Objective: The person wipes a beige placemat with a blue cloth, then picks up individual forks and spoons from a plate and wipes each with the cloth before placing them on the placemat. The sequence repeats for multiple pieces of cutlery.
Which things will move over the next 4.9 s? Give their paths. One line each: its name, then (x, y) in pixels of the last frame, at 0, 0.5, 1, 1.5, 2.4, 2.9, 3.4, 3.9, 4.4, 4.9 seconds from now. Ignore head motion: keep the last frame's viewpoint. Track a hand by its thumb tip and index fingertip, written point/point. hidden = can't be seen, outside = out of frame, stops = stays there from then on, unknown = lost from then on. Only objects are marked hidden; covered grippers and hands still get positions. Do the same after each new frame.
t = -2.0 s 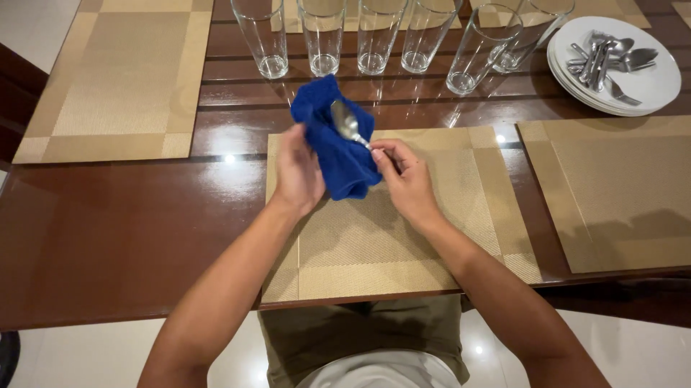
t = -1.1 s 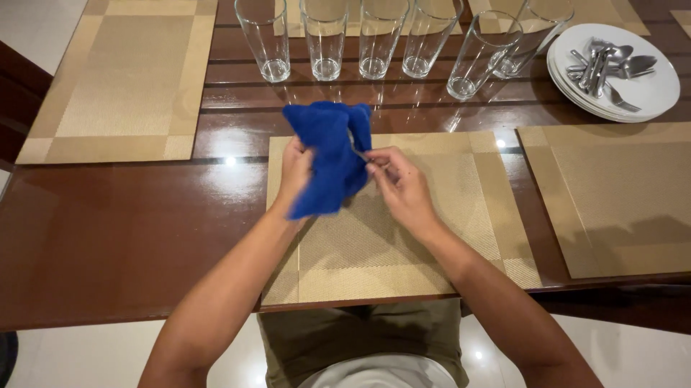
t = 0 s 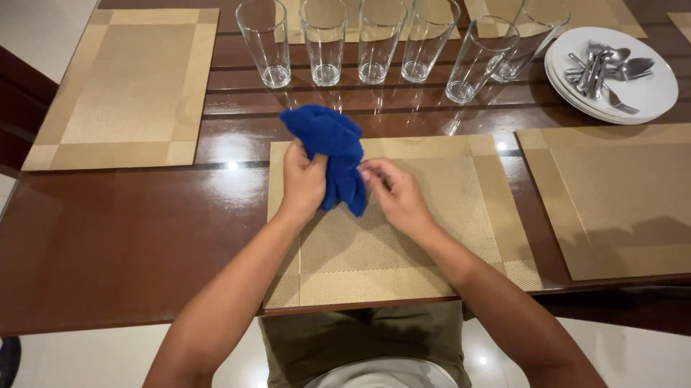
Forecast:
blue cloth: (334, 153) (330, 159) (328, 158) (331, 146) (368, 190) (353, 178) (356, 180) (367, 200) (372, 210) (364, 209)
metal spoon: (354, 174) (355, 176) (354, 157) (357, 163) hidden hidden hidden hidden (421, 147) (487, 90)
left hand: (325, 143)/(324, 133) (309, 140)/(317, 134) (307, 140)/(323, 134) (334, 142)/(327, 127) (380, 180)/(383, 169) (351, 161)/(351, 148) (359, 164)/(359, 152) (366, 178)/(380, 161) (383, 192)/(389, 189) (369, 180)/(372, 182)
right hand: (364, 171)/(357, 166) (355, 188)/(348, 178) (370, 170)/(358, 168) (365, 172)/(357, 165) (394, 148)/(384, 146) (385, 159)/(383, 156) (386, 154)/(380, 148) (377, 165)/(377, 159) (450, 118)/(440, 128) (479, 99)/(469, 107)

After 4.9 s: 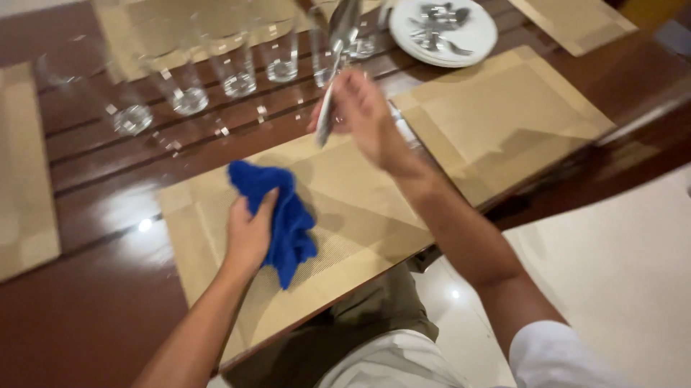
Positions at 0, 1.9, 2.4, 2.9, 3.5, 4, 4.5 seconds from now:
blue cloth: (279, 219) hidden hidden (198, 173) (214, 178) (223, 179) (239, 179)
metal spoon: (336, 70) (558, 66) stops
metal fork: hidden hidden hidden (229, 157) (243, 190) (247, 161) (261, 160)
right hand: (332, 81)/(328, 91) (443, 31)/(449, 29) (458, 18)/(469, 15) (265, 164)/(254, 164) (258, 193)/(253, 207) (263, 169)/(252, 175) (249, 190)/(249, 164)

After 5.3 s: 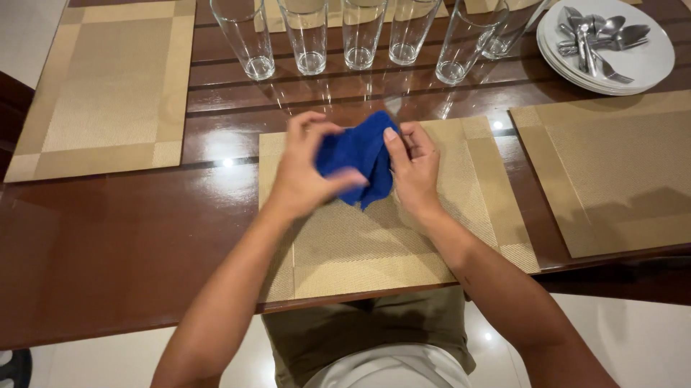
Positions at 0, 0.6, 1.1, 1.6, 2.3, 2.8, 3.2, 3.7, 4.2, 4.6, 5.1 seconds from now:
blue cloth: (358, 158) (347, 150) (327, 161) (334, 172) (312, 165) (322, 169) (306, 164) (317, 167) (315, 166) (319, 164) (324, 167)
metal fork: (389, 128) (415, 116) (420, 110) (383, 134) (336, 164) (338, 157) (332, 160) (337, 152) (340, 138) (344, 143) (347, 164)
left hand: (360, 171)/(337, 133) (302, 119)/(317, 108) (270, 123)/(284, 128) (322, 143)/(324, 148) (316, 127)/(325, 130) (313, 142)/(321, 146) (319, 146)/(320, 145) (334, 157)/(326, 148) (335, 157)/(321, 141) (332, 144)/(322, 131) (306, 138)/(309, 135)
right hand: (386, 131)/(386, 140) (409, 119)/(399, 130) (416, 118)/(405, 126) (348, 173)/(332, 169) (343, 168)/(333, 164) (351, 164)/(341, 158) (345, 169)/(337, 157) (352, 162)/(343, 156) (357, 151)/(343, 150) (355, 161)/(348, 158) (349, 172)/(342, 170)

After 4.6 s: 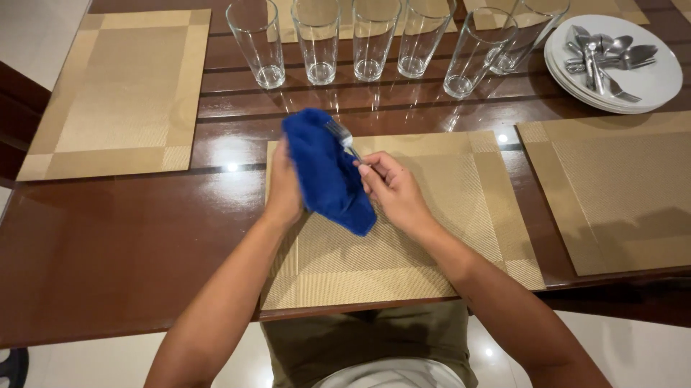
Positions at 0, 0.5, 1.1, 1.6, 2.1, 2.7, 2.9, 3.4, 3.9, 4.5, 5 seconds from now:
metal fork: (353, 153) (355, 174) (352, 171) (351, 169) (355, 157) (354, 163) (354, 166) (352, 171) (353, 159) (357, 165) (356, 170)
left hand: (341, 153)/(331, 141) (316, 147)/(318, 144) (325, 151)/(328, 143) (311, 147)/(324, 152) (329, 151)/(329, 152) (328, 135)/(335, 140) (334, 139)/(339, 140) (313, 146)/(322, 154) (325, 146)/(330, 152) (327, 151)/(329, 149) (317, 148)/(325, 151)

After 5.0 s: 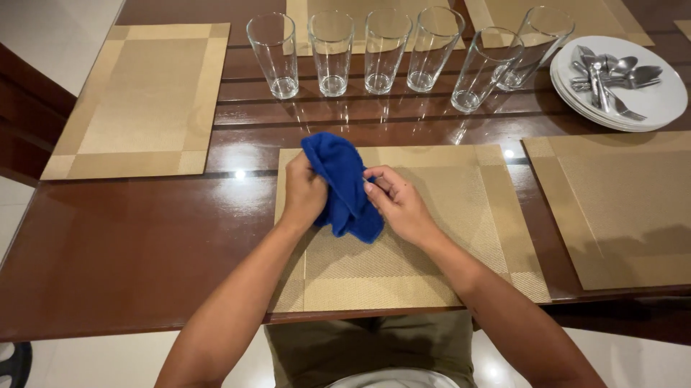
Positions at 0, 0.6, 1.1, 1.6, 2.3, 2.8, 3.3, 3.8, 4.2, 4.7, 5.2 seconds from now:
blue cloth: (341, 185) (335, 183) (334, 183) (337, 183) (342, 185) (347, 187) (367, 211) (372, 211) (376, 227) stops
metal fork: (365, 180) (361, 169) (358, 175) (360, 175) (347, 154) (338, 140) (405, 166) (427, 175) (416, 199) (464, 192) (538, 168)
left hand: (328, 157)/(335, 161) (323, 152)/(332, 161) (327, 156)/(335, 163) (334, 159)/(340, 164) (346, 169)/(351, 172) (358, 183)/(363, 184) (386, 218)/(391, 218) (388, 234)/(394, 232) (390, 236)/(396, 234) (392, 240)/(399, 235) (390, 238)/(398, 240)
right hand: (370, 184)/(363, 177) (372, 180)/(366, 169) (370, 184)/(362, 175) (370, 183)/(362, 175) (369, 192)/(362, 184) (373, 190)/(369, 189) (423, 148)/(419, 147) (454, 157)/(448, 159) (435, 191)/(425, 188) (466, 187)/(450, 177) (525, 189)/(517, 188)

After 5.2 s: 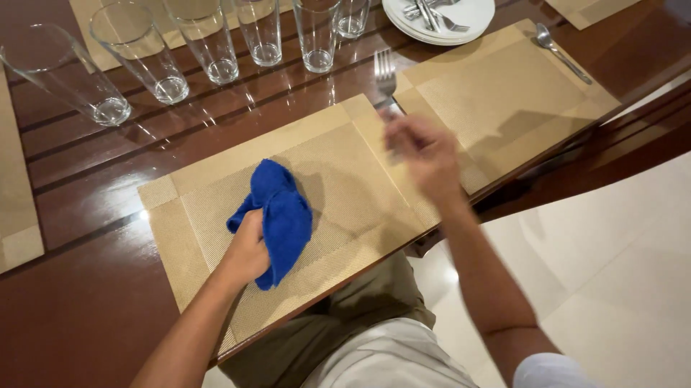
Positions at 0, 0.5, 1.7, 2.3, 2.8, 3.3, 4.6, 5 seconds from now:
blue cloth: (278, 219) (278, 220) (250, 222) (234, 206) (220, 204) (224, 198) (226, 205) (222, 206)
metal fork: (389, 106) (428, 118) (430, 128) stops
metal spoon: hidden hidden outside outside hidden hidden (235, 176) (234, 185)
left hand: (293, 225)/(303, 222) (291, 224)/(303, 221) (269, 197)/(278, 190) (229, 189)/(231, 178) (188, 179)/(182, 167) (209, 173)/(192, 159) (192, 177)/(193, 161) (193, 171)/(189, 154)
right hand: (390, 128)/(383, 131) (430, 129)/(432, 119) (435, 24)/(442, 19) (394, 7)/(378, 15) (252, 201)/(237, 195) (260, 191)/(248, 190) (251, 185)/(239, 176) (251, 188)/(242, 182)

